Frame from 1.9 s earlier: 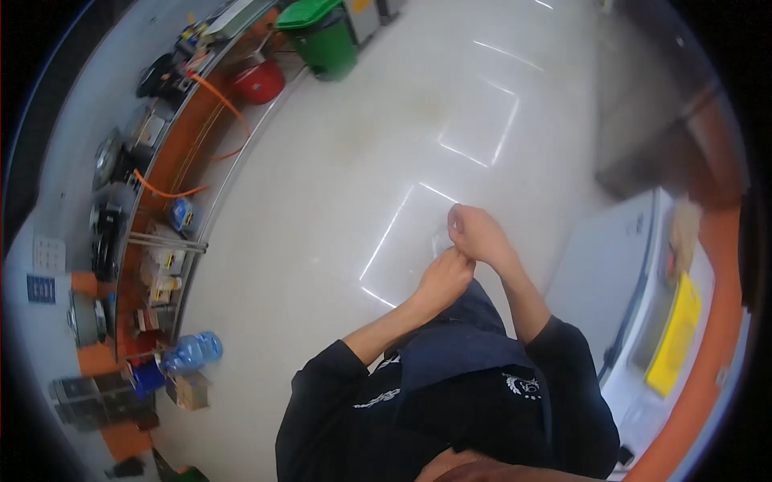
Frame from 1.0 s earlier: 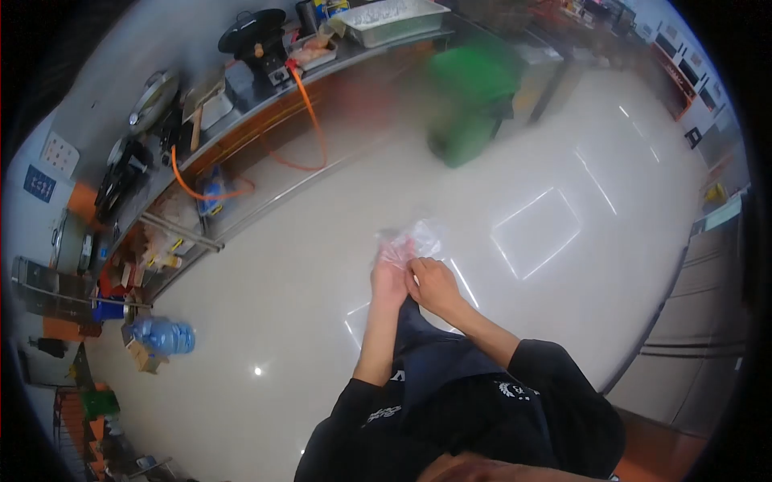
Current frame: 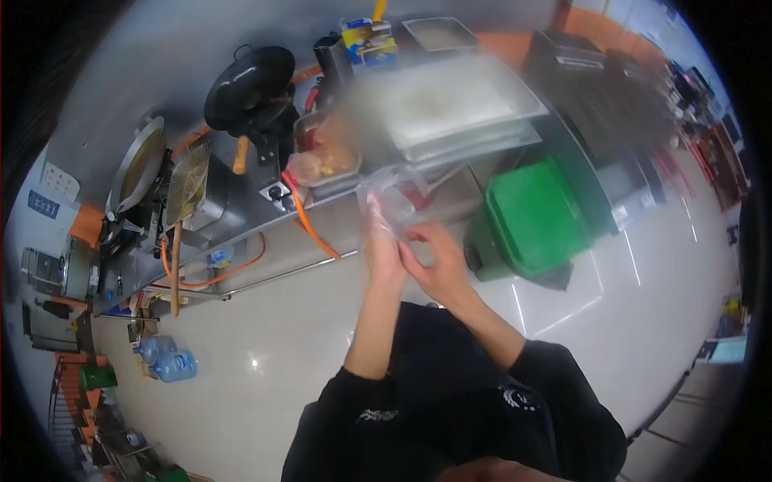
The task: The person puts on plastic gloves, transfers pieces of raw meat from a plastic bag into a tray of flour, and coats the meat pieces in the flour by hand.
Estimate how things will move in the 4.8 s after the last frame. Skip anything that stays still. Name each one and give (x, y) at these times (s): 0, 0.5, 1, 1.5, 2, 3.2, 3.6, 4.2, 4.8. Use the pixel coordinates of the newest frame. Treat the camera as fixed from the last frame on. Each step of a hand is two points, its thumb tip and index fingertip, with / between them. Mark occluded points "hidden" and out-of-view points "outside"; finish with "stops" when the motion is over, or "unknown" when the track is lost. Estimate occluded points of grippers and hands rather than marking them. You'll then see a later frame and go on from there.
left hand: (369, 195)/(386, 187) (333, 95)/(350, 84) (310, 78)/(329, 61) (259, 152)/(275, 128) (252, 180)/(258, 185) (274, 191)/(268, 194) (301, 162)/(303, 160) (311, 159)/(309, 161) (316, 158)/(316, 155)
right hand: (407, 246)/(413, 236) (388, 127)/(386, 109) (355, 104)/(356, 101) (331, 148)/(329, 147) (321, 161)/(317, 154) (321, 201)/(317, 203) (346, 151)/(343, 151) (392, 135)/(390, 134) (403, 129)/(401, 128)

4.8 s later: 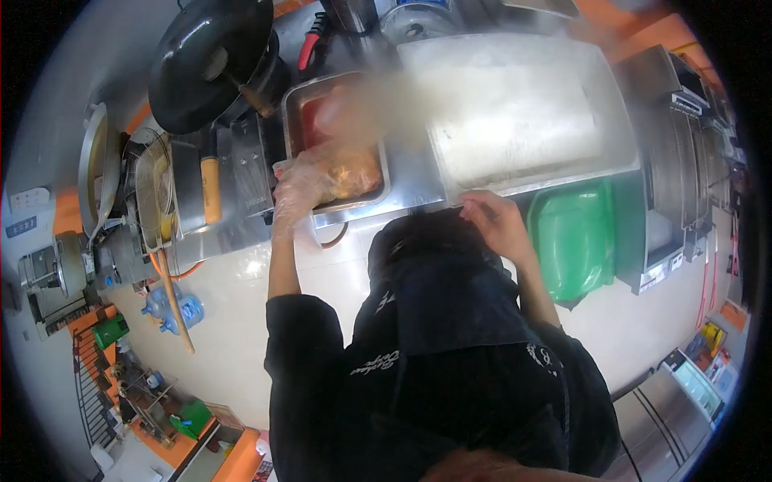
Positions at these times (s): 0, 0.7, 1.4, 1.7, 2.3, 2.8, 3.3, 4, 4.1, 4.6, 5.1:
clear plastic bag of raw meat with red edge: (333, 172) (324, 178) stops
raw marinated chicken piece: hidden hidden (292, 207) (298, 210) (279, 213) (253, 237) (548, 258) (592, 221) (566, 165) (511, 100) (506, 103)
left hand: (322, 186)/(320, 178) (321, 200)/(305, 181) (311, 199)/(295, 190) (313, 205)/(298, 195) (287, 211)/(278, 202) (240, 238)/(238, 229) (537, 219)/(517, 180) (589, 187)/(582, 163) (570, 157)/(561, 137) (501, 98)/(502, 101) (499, 107)/(492, 109)
right hand: (468, 208)/(464, 198) (469, 198)/(464, 190) (468, 200)/(462, 191) (464, 198)/(459, 189) (468, 197)/(463, 190) (484, 181)/(478, 175) (584, 168)/(579, 161) (520, 138)/(517, 122) (537, 131)/(536, 112) (567, 115)/(570, 114) (585, 103)/(584, 101)

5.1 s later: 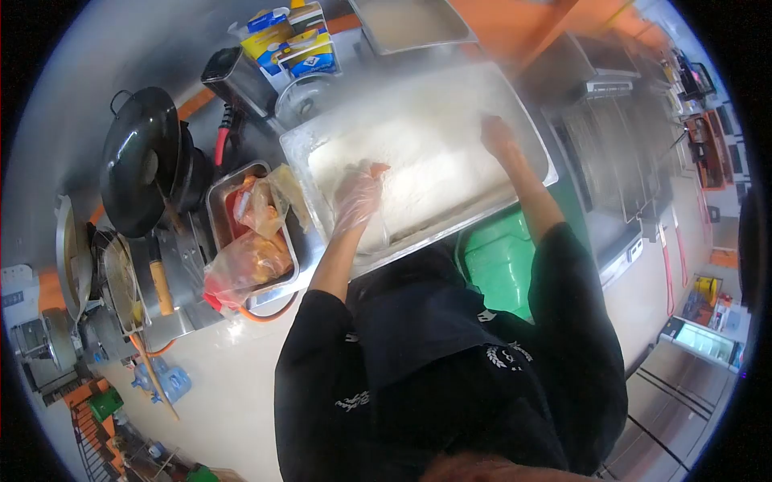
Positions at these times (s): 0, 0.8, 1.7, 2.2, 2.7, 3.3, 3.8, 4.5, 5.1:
raw marinated chicken piece: (376, 171) (385, 188) hidden hidden (379, 208) stops
left hand: (381, 171)/(378, 173) (388, 190)/(388, 183) (402, 125)/(398, 122) (379, 111)/(390, 114) (421, 127)/(429, 132) (462, 148)/(467, 153) (462, 146)/(467, 149) (452, 126)/(456, 127) (463, 146)/(467, 144)
right hand: (484, 131)/(484, 128) (498, 115)/(488, 107) (503, 107)/(465, 96) (471, 140)/(460, 111) (382, 201)/(381, 161) (413, 167)/(417, 132) (408, 152)/(415, 106) (409, 147)/(416, 111) (399, 132)/(415, 83)

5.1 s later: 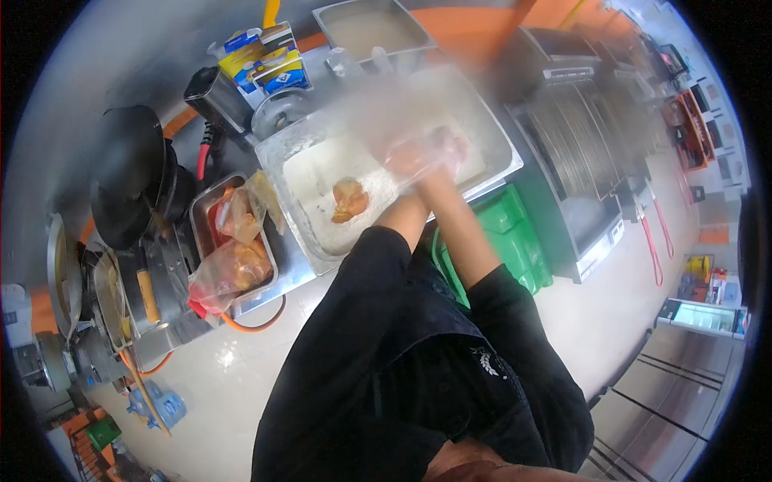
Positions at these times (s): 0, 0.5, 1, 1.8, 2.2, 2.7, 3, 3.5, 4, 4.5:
left hand: (424, 142)/(429, 140) (394, 80)/(388, 75) (510, 63)/(504, 47) (353, 70)/(356, 71) (388, 140)/(391, 132) (372, 109)/(375, 115) (407, 125)/(413, 132) (416, 121)/(422, 129) (422, 128)/(428, 136) (437, 137)/(444, 144)
right hand: (352, 122)/(363, 79) (447, 158)/(449, 146) (335, 167)/(341, 132) (494, 123)/(448, 121) (492, 120)/(433, 120) (501, 118)/(456, 106) (408, 157)/(419, 125) (332, 129)/(339, 81) (324, 147)/(324, 89) (304, 99)/(310, 51)

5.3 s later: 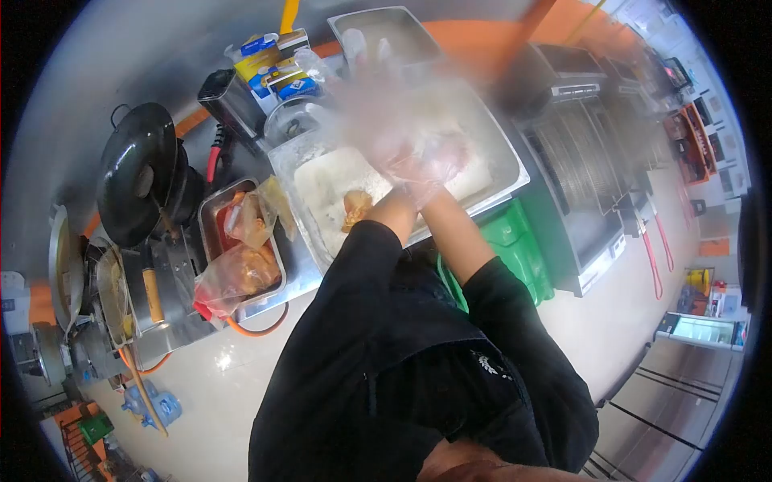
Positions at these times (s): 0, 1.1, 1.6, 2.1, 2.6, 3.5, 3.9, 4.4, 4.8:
left hand: (433, 148)/(440, 153) (455, 49)/(449, 40) (543, 109)/(543, 106) (543, 129)/(544, 129) (558, 143)/(559, 147) (528, 131)/(535, 134) (405, 82)/(414, 87) (484, 138)/(485, 142) (493, 149)/(494, 153)
right hand: (332, 109)/(328, 69) (405, 177)/(420, 142) (345, 198)/(346, 147) (351, 194)/(356, 149) (353, 188)/(362, 142) (375, 165)/(405, 123) (395, 121)/(437, 56) (317, 153)/(317, 88) (361, 104)/(318, 118)

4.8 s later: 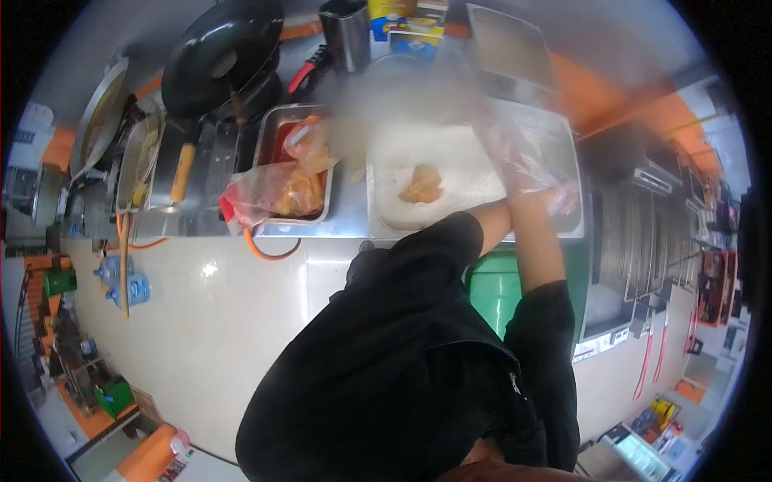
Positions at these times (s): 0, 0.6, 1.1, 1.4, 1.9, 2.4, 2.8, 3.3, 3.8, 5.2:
clear plastic bag of raw meat with red edge: (273, 194) (273, 194) (276, 197) (277, 193) (275, 196) (283, 197) (270, 196) (269, 146) (382, 100) (278, 192)
raw marinated chicken piece: hidden hidden hidden hidden hidden hidden (262, 205) (286, 172) (500, 216) hidden
left hand: (569, 194)/(567, 197) (327, 168)/(338, 155) (242, 209)/(242, 206) (262, 207)/(262, 202) (292, 202)/(289, 188) (277, 204)/(278, 191) (254, 204)/(253, 195) (256, 173)/(252, 163) (442, 162)/(435, 144) (282, 188)/(285, 181)
right hand: (499, 92)/(451, 81) (606, 127)/(555, 84) (527, 164)/(523, 156) (528, 168)/(518, 151) (513, 163)/(507, 150) (518, 165)/(506, 147) (516, 161)/(508, 153) (517, 166)/(508, 156) (522, 164)/(511, 154) (436, 153)/(442, 136)

